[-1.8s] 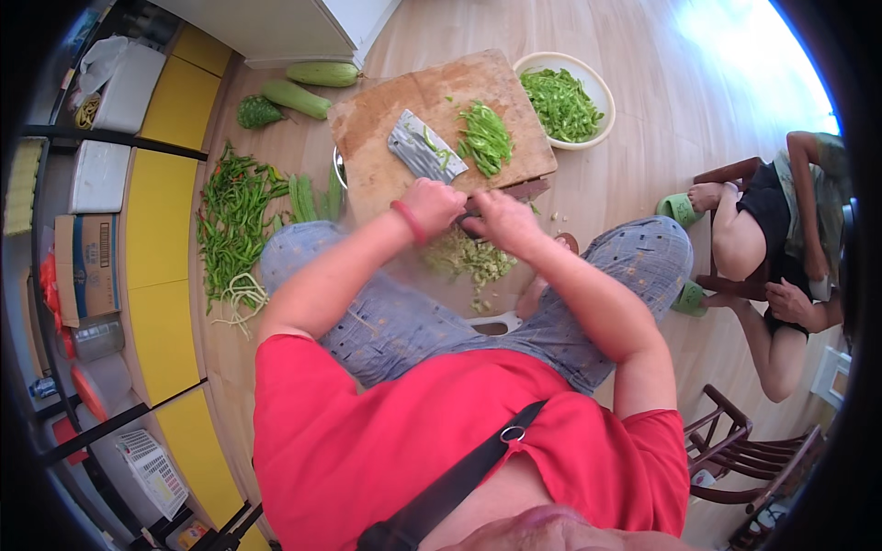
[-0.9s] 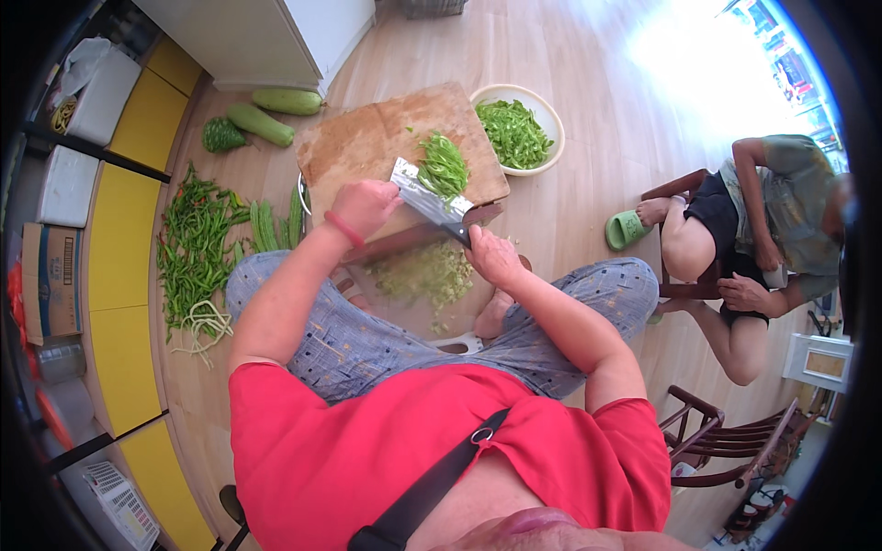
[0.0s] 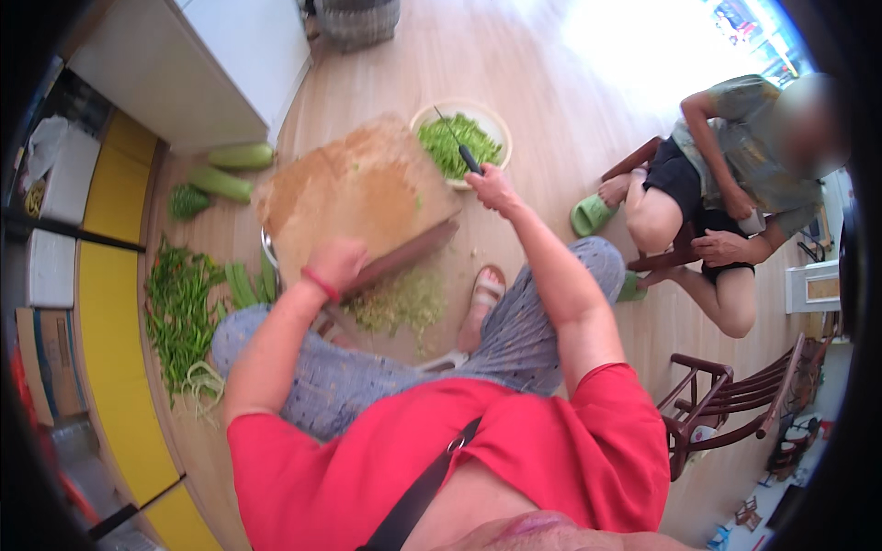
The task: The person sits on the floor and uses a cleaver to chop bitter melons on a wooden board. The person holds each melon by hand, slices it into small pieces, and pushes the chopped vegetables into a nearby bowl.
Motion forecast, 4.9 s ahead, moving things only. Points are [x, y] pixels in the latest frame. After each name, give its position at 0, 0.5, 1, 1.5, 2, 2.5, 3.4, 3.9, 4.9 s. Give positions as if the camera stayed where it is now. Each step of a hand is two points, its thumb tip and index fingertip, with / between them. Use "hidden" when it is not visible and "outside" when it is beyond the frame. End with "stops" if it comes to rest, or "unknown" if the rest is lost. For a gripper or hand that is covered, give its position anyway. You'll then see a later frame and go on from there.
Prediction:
cleaver with black handle: [456, 141] [416, 231] [463, 159] [425, 186] [419, 194] [415, 195] [409, 198] [405, 199] [412, 196]
left hand: [368, 257]/[356, 258] [380, 245]/[369, 245] [373, 254]/[361, 255] [378, 247]/[376, 246] [380, 259]/[380, 260] [386, 272]/[380, 268] [381, 288]/[376, 280] [380, 288]/[374, 281] [387, 289]/[381, 281]
right hand: [469, 178]/[476, 184] [468, 263]/[472, 250] [466, 181]/[467, 187] [445, 231]/[459, 221] [442, 239]/[451, 227] [448, 233]/[451, 227] [449, 239]/[451, 233] [451, 247]/[450, 242] [447, 245]/[451, 233]

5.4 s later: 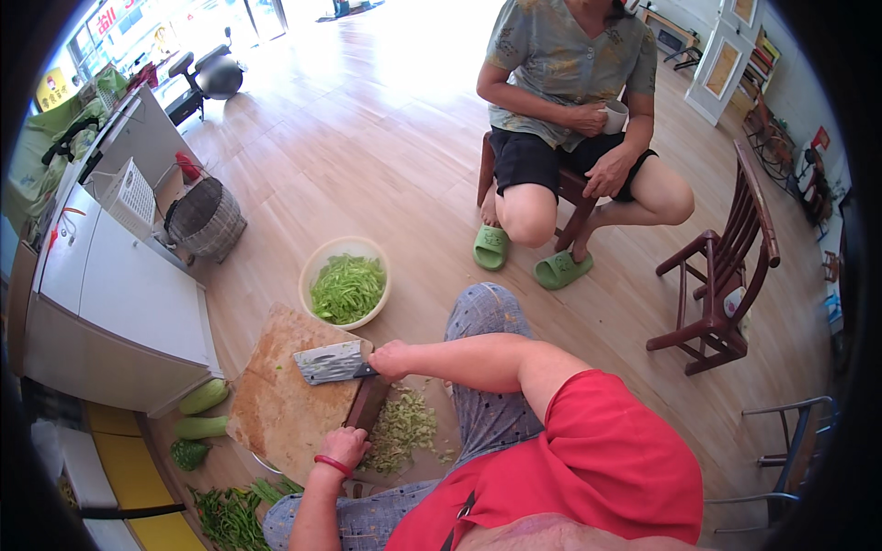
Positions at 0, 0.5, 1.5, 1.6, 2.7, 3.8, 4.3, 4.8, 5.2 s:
cleaver with black handle: [335, 362] [335, 361] [335, 364] [335, 365] [330, 362] [343, 346] [348, 344] [343, 353] [335, 362]
bitter melon: hidden hidden hidden hidden hidden [290, 472] [292, 471] [289, 469] [280, 489]
right hand: [389, 377]/[386, 366] [390, 377]/[385, 366] [390, 375]/[387, 368] [390, 374]/[386, 369] [385, 376]/[382, 371] [395, 368]/[394, 348] [399, 369]/[396, 349] [390, 379]/[386, 363] [390, 380]/[388, 368]

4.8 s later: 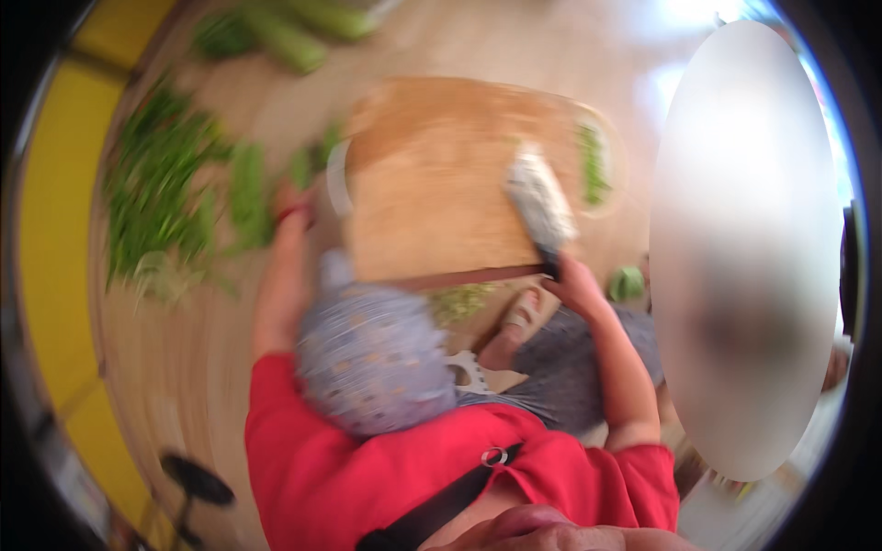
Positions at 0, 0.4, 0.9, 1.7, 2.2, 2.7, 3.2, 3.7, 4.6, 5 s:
cleaver with black handle: [542, 204] [535, 202] [539, 198] [550, 200] [579, 192] [524, 235] [513, 221] [523, 234] [537, 195] [500, 270]
bitter melon: [302, 168] [270, 179] [383, 135] [452, 183] [460, 189] [459, 254] [496, 290] [405, 217] [390, 251] [371, 244]
left hand: [306, 190]/[288, 184] [263, 163]/[276, 173] [407, 125]/[380, 114] [458, 203]/[427, 170] [461, 207]/[442, 175] [467, 248]/[458, 225] [494, 277]/[491, 275] [389, 196]/[389, 190] [377, 223]/[375, 217] [330, 208]/[362, 213]
right hand: [541, 279]/[553, 263] [536, 276]/[545, 265] [538, 247]/[537, 240] [544, 254]/[556, 243] [578, 257]/[582, 244] [548, 292]/[558, 280] [534, 277]/[543, 270] [533, 302]/[536, 294] [536, 246]/[537, 254] [542, 294]/[548, 283]

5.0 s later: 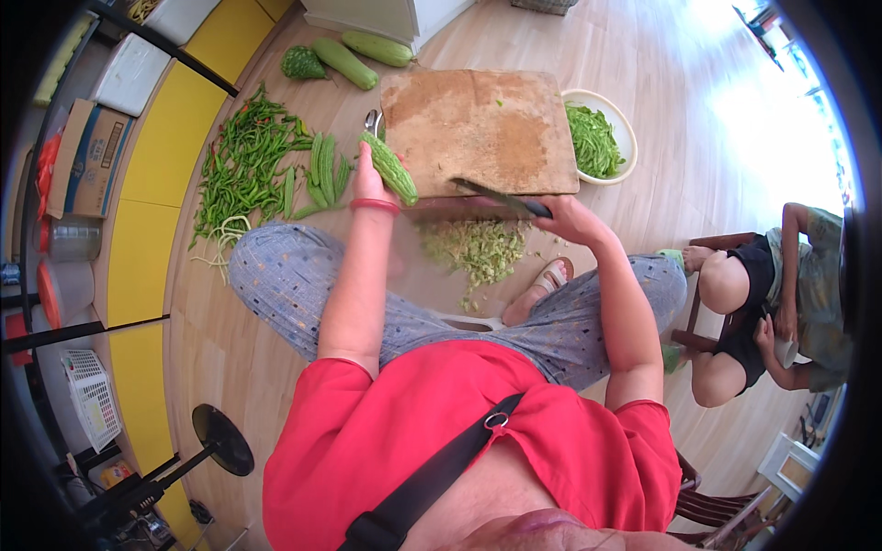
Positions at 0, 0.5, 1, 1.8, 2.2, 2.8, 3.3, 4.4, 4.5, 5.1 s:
cleaver with black handle: [496, 197] [503, 156] [520, 195] [474, 223] [471, 207] [454, 176] [441, 146] [465, 102] [466, 111] [547, 133]
bitter melon: [390, 168] [432, 166] [475, 171] [453, 169] [456, 163] [456, 159] [459, 157] [442, 159] [437, 154] [455, 115]
bitter melon half: hidden hidden hidden hidden hidden hidden hidden [480, 115] [504, 117] [504, 117]
left hand: [364, 144]/[386, 150] [399, 147]/[425, 156] [453, 147]/[477, 159] [440, 140]/[456, 150] [438, 139]/[451, 147] [443, 140]/[458, 141] [444, 140]/[459, 144] [442, 137]/[459, 151] [435, 135]/[453, 149] [459, 139]/[444, 117]
right hand: [537, 217]/[544, 212] [519, 215]/[521, 213] [522, 260]/[532, 243] [504, 284]/[511, 257] [502, 272]/[509, 243] [494, 235]/[500, 212] [484, 205]/[492, 193] [478, 141]/[487, 142] [478, 145]/[485, 148] [552, 182]/[554, 190]

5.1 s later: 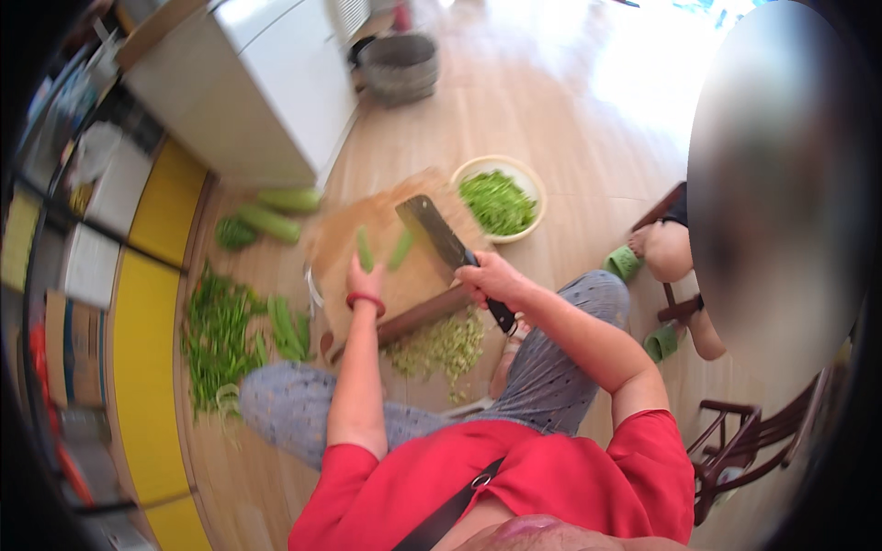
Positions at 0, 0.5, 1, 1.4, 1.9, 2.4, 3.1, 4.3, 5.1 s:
cleaver with black handle: [438, 234] [510, 211] [507, 207] [488, 223] [482, 230] [484, 230] [476, 230] [471, 231] [488, 241]
bitter melon: [364, 251] [391, 248] stops
left hand: [381, 264]/[362, 250] [432, 222]/[423, 202] [479, 183]/[501, 152] [513, 323]/[529, 270] [505, 322]/[524, 285] [464, 245]/[468, 214] [518, 312]/[525, 293] [518, 308]/[527, 295] [540, 201]/[545, 165]
right hand: [460, 273]/[466, 279] [498, 240]/[502, 245] [493, 237]/[495, 239] [476, 253]/[475, 260] [473, 259]/[476, 271] [474, 260]/[478, 265] [465, 262]/[466, 268] [462, 266]/[464, 274] [477, 258]/[480, 257]

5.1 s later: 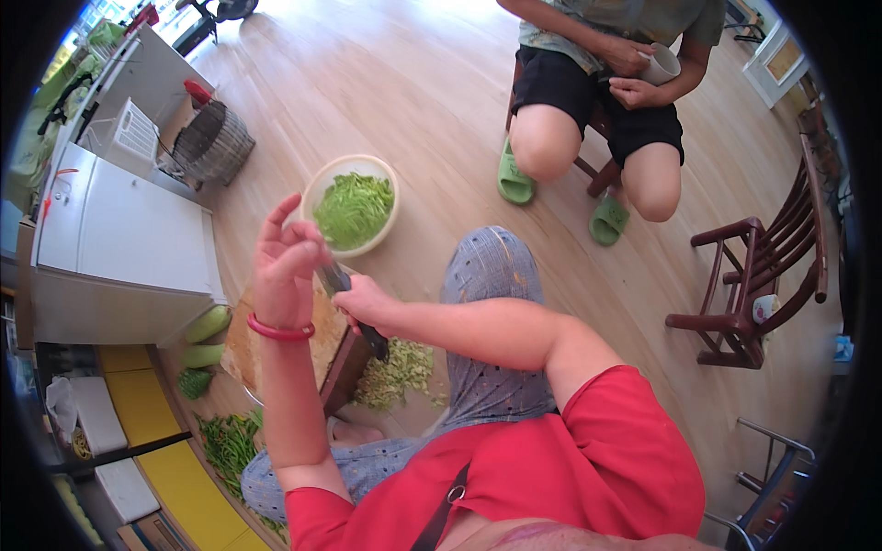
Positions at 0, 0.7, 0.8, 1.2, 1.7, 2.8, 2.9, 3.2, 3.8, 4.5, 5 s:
left hand: [308, 245]/[298, 198] [380, 427]/[387, 411] [372, 418]/[374, 401] [387, 429]/[393, 409] [397, 421]/[401, 411] [390, 431]/[392, 424] [390, 430]/[392, 424] unknown
right hand: [336, 303]/[339, 300] [333, 318]/[341, 323] [336, 317]/[344, 321] [341, 311]/[348, 314] [344, 314]/[349, 311] [346, 323]/[353, 322] stops

